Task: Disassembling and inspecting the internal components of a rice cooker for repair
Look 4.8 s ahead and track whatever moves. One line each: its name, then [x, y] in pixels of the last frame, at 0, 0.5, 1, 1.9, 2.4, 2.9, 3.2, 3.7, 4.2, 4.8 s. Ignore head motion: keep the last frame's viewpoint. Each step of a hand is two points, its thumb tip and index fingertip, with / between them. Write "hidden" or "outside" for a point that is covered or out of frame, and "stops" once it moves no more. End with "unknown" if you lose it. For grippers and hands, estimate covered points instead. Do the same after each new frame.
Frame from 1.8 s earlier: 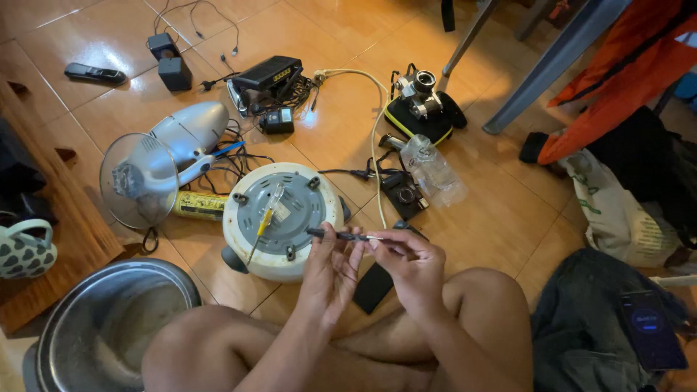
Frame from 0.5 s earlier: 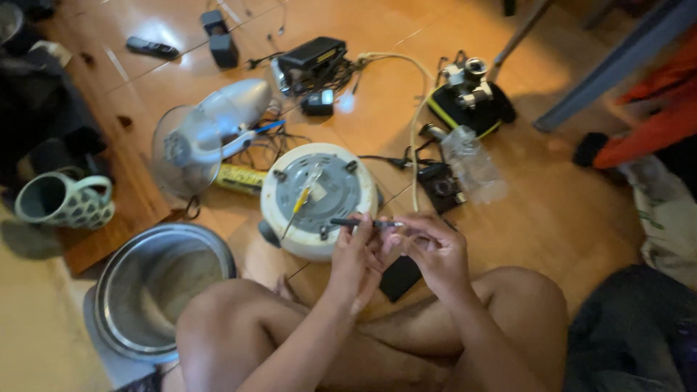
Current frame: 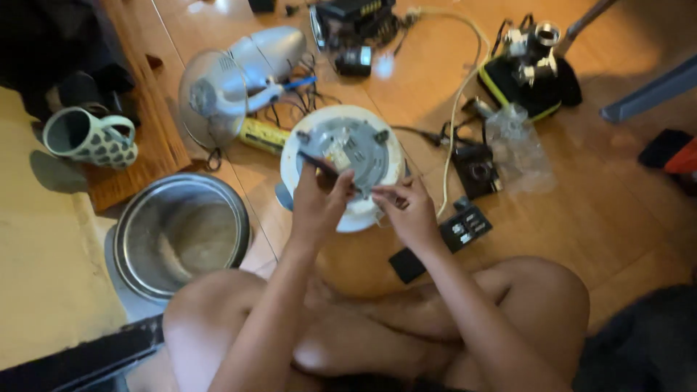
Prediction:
black precision screwdriver: [325, 168] [332, 170] [338, 172] [349, 172] [368, 181] [368, 179] [372, 178] [370, 189] [366, 187] [361, 195]
left hand: [354, 172]/[336, 170] [354, 174]/[342, 171] [359, 178]/[344, 175] [367, 186]/[356, 180] [378, 196]/[373, 190] [373, 192]/[376, 182] [375, 188]/[377, 179] [387, 191]/[387, 183] [380, 195]/[381, 187] [377, 197]/[383, 191]
right hand: [375, 199]/[375, 186] [374, 200]/[376, 187] [374, 200]/[377, 187] [377, 202]/[378, 189] [383, 199]/[383, 191] [360, 174]/[366, 165] [367, 168]/[363, 164] [362, 180]/[361, 171] [365, 181]/[363, 172] [360, 191]/[357, 175]

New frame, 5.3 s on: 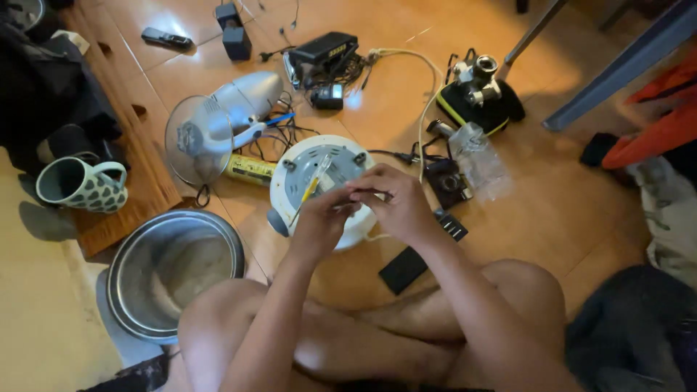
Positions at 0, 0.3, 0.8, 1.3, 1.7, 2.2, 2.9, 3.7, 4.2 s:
black precision screwdriver: [353, 196] [346, 197] [350, 193] [338, 197] [330, 193] [310, 189] [264, 186] [266, 188] [302, 192]
yellow and clear tester screwdriver: [311, 187] [311, 187] [311, 187] [311, 187] [311, 187] [311, 187] [311, 187] [447, 166] [476, 220]
left hand: [357, 207]/[361, 197] [361, 205]/[356, 198] [358, 207]/[359, 196] [360, 205]/[355, 200] [350, 198]/[345, 193] [333, 186]/[328, 186] [292, 180]/[286, 180] [283, 177]/[280, 181] [328, 185]/[322, 187]
right hand: [350, 194]/[347, 186] [343, 194]/[332, 184] [349, 195]/[335, 181] [357, 222]/[357, 207] [351, 221]/[354, 211] [370, 207]/[371, 201] [406, 203]/[409, 200] [443, 183]/[447, 168] [467, 230]/[473, 223]

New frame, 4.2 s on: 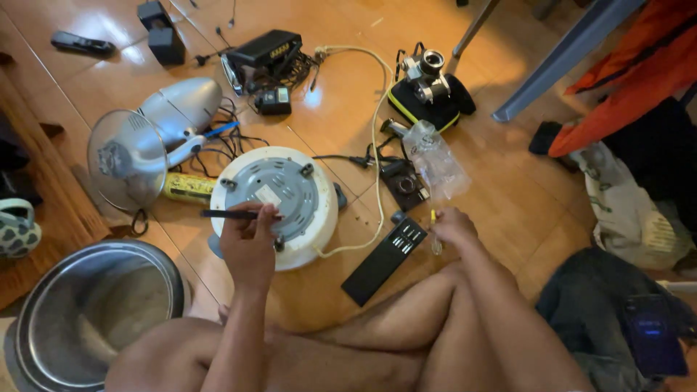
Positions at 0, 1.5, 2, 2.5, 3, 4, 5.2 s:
black precision screwdriver: [237, 215] [243, 213] [242, 224] [266, 224] [282, 226] [277, 224] [275, 225]
white rice cooker body: [274, 206] [289, 219] [299, 214] stops
left hand: [267, 204]/[261, 207] [271, 211]/[264, 212] [277, 228]/[265, 225] [290, 230]/[283, 227] [298, 237]/[292, 229] [286, 236]/[287, 230] [292, 238]/[297, 231]
right hand: [425, 230]/[432, 221] [307, 247]/[318, 229] [324, 235]/[327, 218] [325, 234]/[329, 216] [323, 234]/[328, 218] [313, 222]/[299, 205] [315, 239]/[304, 225]

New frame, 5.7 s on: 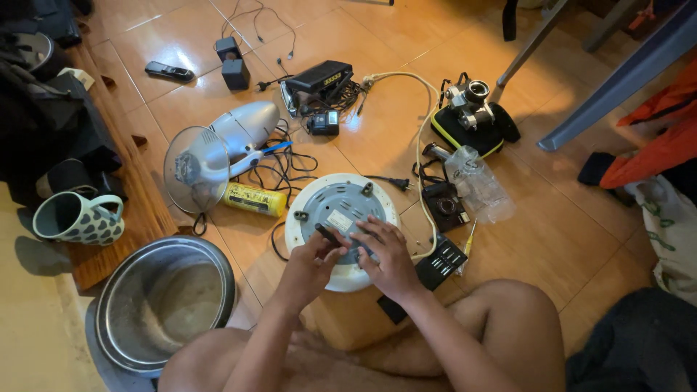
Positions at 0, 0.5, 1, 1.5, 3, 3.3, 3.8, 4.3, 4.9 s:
black precision screwdriver: [329, 236] [319, 226] [333, 231] [340, 250] [346, 233] [341, 236] [341, 237] [338, 231] [345, 228]
left hand: [346, 249]/[346, 241] [338, 239]/[333, 231] [342, 242]/[343, 234] [332, 255]/[334, 255] [349, 244]/[349, 240] [347, 248]/[353, 231] [346, 239]/[349, 241] [338, 242]/[343, 238] [335, 238]/[342, 241]
right hand: [360, 249]/[350, 235] [363, 244]/[353, 228] [363, 245]/[352, 227] [341, 241]/[344, 226] [377, 228]/[361, 217] [333, 225]/[335, 219] [336, 226]/[334, 224] [328, 233]/[334, 221] [344, 227]/[349, 222]

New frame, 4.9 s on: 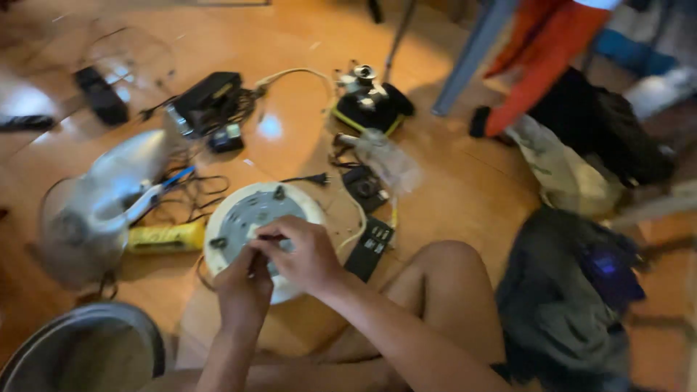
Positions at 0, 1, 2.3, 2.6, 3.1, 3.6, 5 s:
left hand: [256, 254]/[264, 255] [264, 250]/[271, 253] [260, 249]/[260, 252] [270, 251]/[267, 246] [276, 251]/[272, 246] [276, 256]/[274, 245] [284, 259]/[273, 256]
right hand: [252, 243]/[257, 235] [258, 247]/[260, 237] [250, 247]/[263, 241] [255, 252]/[269, 242] [260, 254]/[260, 243] [254, 260]/[247, 250] [292, 257]/[281, 250]

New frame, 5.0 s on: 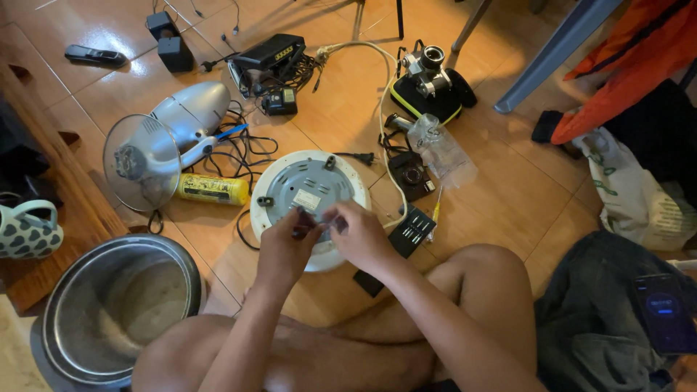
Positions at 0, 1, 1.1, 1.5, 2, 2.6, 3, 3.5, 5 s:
black precision screwdriver: [308, 221] [307, 214] [305, 220] [304, 218] [307, 220] [297, 211] [314, 212] [313, 222] [302, 218]
left hand: [326, 230]/[315, 224] [318, 226]/[312, 220] [321, 226]/[310, 220] [314, 221]/[312, 209] [319, 225]/[311, 215] [321, 223]/[305, 220] [319, 224]/[310, 193] [308, 217]/[311, 195] [318, 212]/[308, 216]
right hand: [334, 229]/[325, 220] [313, 233]/[323, 230] [314, 230]/[323, 229] [317, 237]/[326, 230] [317, 232]/[324, 231] [327, 239]/[325, 226] [319, 233]/[322, 232] [315, 239]/[313, 225] [292, 232]/[297, 203]

